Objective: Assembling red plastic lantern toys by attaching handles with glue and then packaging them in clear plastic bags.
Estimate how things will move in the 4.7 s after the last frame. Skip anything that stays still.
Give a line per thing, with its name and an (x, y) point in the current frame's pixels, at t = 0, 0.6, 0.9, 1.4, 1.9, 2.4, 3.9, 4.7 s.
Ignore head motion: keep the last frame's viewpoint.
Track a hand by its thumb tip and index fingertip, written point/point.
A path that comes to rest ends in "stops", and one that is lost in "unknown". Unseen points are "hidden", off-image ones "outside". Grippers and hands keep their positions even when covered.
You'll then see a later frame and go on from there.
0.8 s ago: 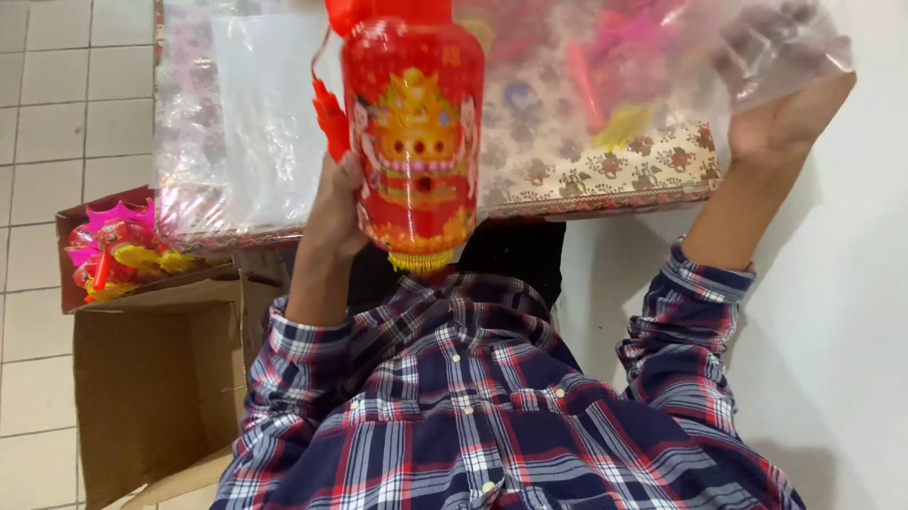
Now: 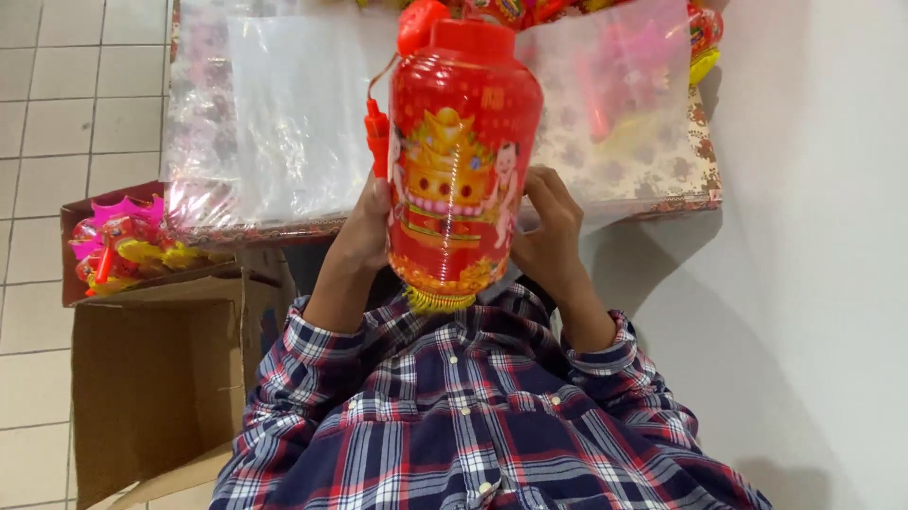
red cylindrical lantern toy with yellow tassel: (457, 167) (427, 226) (366, 250) (375, 255) (376, 226) (410, 209) (550, 110) (506, 137)
clear plastic bag: (603, 113) (575, 122) (571, 121) (589, 156) (554, 173) (563, 111) (576, 90) (502, 144)
left hand: (393, 174)/(449, 132) (418, 248)/(419, 217) (328, 273)/(365, 218) (361, 220)/(444, 217) (393, 198)/(364, 227) (439, 179)/(412, 203) (467, 109)/(441, 104) (491, 17)/outside
right hand: (475, 206)/(492, 176) (578, 121)/(579, 134) (563, 132)/(553, 125) (505, 196)/(508, 190) (547, 184)/(541, 163) (472, 232)/(482, 182) (527, 177)/(588, 159) (583, 144)/(632, 6)

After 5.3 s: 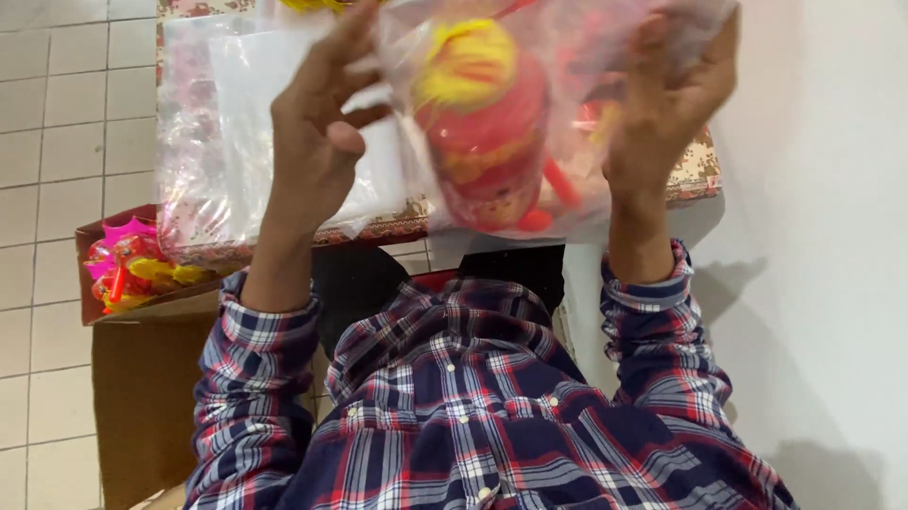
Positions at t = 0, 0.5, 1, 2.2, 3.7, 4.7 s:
red cylindrical lantern toy with yellow tassel: (482, 135) (506, 169) (523, 188) (488, 198) (462, 259) (452, 188)
clear plastic bag: (532, 106) (534, 120) (525, 123) (500, 124) (467, 168) (447, 181)
left hand: (356, 143)/(368, 16) (392, 75)/(360, 22) (373, 81)/(365, 27) (386, 116)/(397, 123) (316, 198)/(306, 183) (329, 68)/(354, 86)
right hand: (648, 16)/(657, 13) (670, 80)/(664, 93) (692, 76)/(684, 94) (580, 144)/(610, 159) (650, 182)/(642, 178) (564, 123)/(597, 44)

